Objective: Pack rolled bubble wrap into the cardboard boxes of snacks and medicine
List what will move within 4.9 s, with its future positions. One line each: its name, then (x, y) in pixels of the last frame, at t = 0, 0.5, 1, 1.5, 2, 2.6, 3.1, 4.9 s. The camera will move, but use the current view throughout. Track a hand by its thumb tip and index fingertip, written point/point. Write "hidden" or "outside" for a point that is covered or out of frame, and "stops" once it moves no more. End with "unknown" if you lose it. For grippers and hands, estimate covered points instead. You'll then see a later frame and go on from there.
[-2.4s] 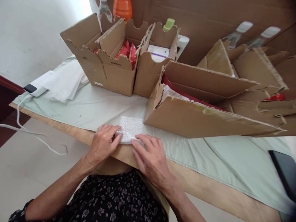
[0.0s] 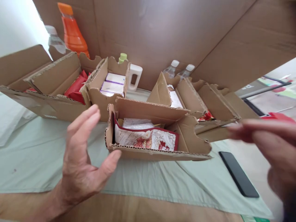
rolled bubble wrap: (137, 124) (137, 124) (100, 136) (116, 149) (122, 150) (134, 110) (140, 97) (140, 97)
cardboard box with maroon and white snack pouch: (153, 133) (144, 129) (116, 138) (130, 144) (129, 138) (139, 111) (148, 85) (148, 85)
cardboard box with white and purple medicine packs: (110, 83) (110, 83) (110, 83) (110, 83) (110, 83) (110, 83) (110, 83) (137, 171)

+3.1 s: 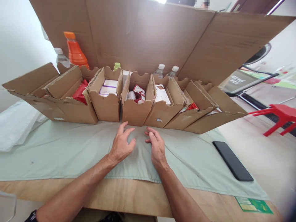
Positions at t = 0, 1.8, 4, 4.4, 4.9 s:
cardboard box with white and purple medicine packs: (107, 94) (132, 156) (144, 127) stops
folded bubble wrap sheet: hidden hidden (11, 146) (120, 172) (139, 170)
left hand: (132, 138)/(134, 129) (100, 173)/(96, 152) (27, 151)/(32, 154) (117, 180)/(121, 170) (126, 174)/(134, 167)
right hand: (150, 131)/(146, 127) (158, 192)/(165, 165) (137, 176)/(138, 161) (141, 168)/(142, 154) (143, 176)/(138, 165)

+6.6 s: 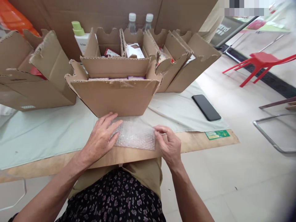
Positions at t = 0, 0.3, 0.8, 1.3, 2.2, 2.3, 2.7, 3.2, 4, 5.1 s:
folded bubble wrap sheet: (132, 134) (132, 136) (130, 135) (127, 135) (123, 147) (122, 148) (122, 163) (120, 156) (124, 135) (122, 135)
left hand: (116, 130)/(122, 123) (113, 136)/(118, 131) (112, 137)/(116, 129) (111, 137)/(111, 122) (92, 148)/(95, 151) (92, 148)/(94, 150) (73, 157)/(78, 148) (96, 154)/(99, 152) (104, 141)/(105, 134) (97, 140)/(93, 130)
right hand: (158, 132)/(156, 130) (154, 134)/(151, 130) (148, 132)/(146, 131) (148, 134)/(146, 137) (143, 164)/(150, 142) (146, 161)/(148, 143) (166, 144)/(163, 141) (146, 156)/(143, 146) (139, 134)/(140, 127) (146, 138)/(152, 124)

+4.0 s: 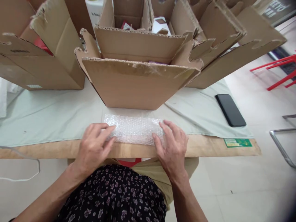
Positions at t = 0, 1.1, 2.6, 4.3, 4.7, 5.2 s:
cardboard box with white and purple medicine packs: (138, 70) (138, 70) (138, 70) (98, 66) (123, 93) (52, 93)
folded bubble wrap sheet: (134, 130) (133, 130) (144, 66) (111, 63) (129, 88) (70, 92)
left hand: (112, 133)/(114, 126) (105, 132)/(101, 120) (93, 28)/(105, 47) (57, 93)/(27, 52) (87, 128)/(67, 98) (91, 154)/(37, 136)
right hand: (151, 131)/(154, 123) (159, 136)/(168, 121) (191, 23)/(194, 50) (163, 84)/(177, 49) (176, 105)/(185, 78) (86, 53)/(89, 30)

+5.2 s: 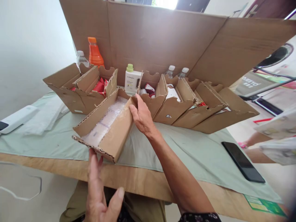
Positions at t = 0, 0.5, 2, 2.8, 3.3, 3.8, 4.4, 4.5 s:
cardboard box with white and purple medicine packs: (107, 125) (116, 117) (127, 83) stops
folded bubble wrap sheet: (106, 122) (117, 114) (128, 83) stops
cardboard box with red snack bags: (98, 88) (98, 88) (95, 89) (129, 134) (147, 118) (148, 115) stops
left hand: (118, 179)/(91, 153) (130, 175)/(116, 150) (88, 127)/(78, 118) (90, 147)/(93, 136) (124, 133)/(122, 122) (120, 136)/(119, 124) (115, 141)/(112, 125) (97, 137)/(96, 125)
right hand: (130, 105)/(132, 93) (138, 108)/(134, 100) (104, 99)/(101, 95) (155, 168)/(154, 146) (160, 140)/(162, 139) (157, 145)/(158, 142) (158, 148)/(162, 139) (159, 153)/(162, 144)

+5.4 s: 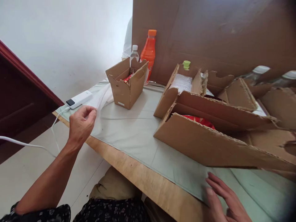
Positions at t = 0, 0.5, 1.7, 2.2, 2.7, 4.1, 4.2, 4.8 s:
bubble wrap strip: (99, 102) (165, 163) (197, 204) (191, 181) (184, 175) outside outside outside
left hand: (94, 111)/(95, 111) (163, 170)/(167, 169) (163, 179)/(174, 176) (170, 175)/(179, 174) (178, 193)/(192, 192) (198, 184)/(201, 189) (234, 211)/(230, 215) outside

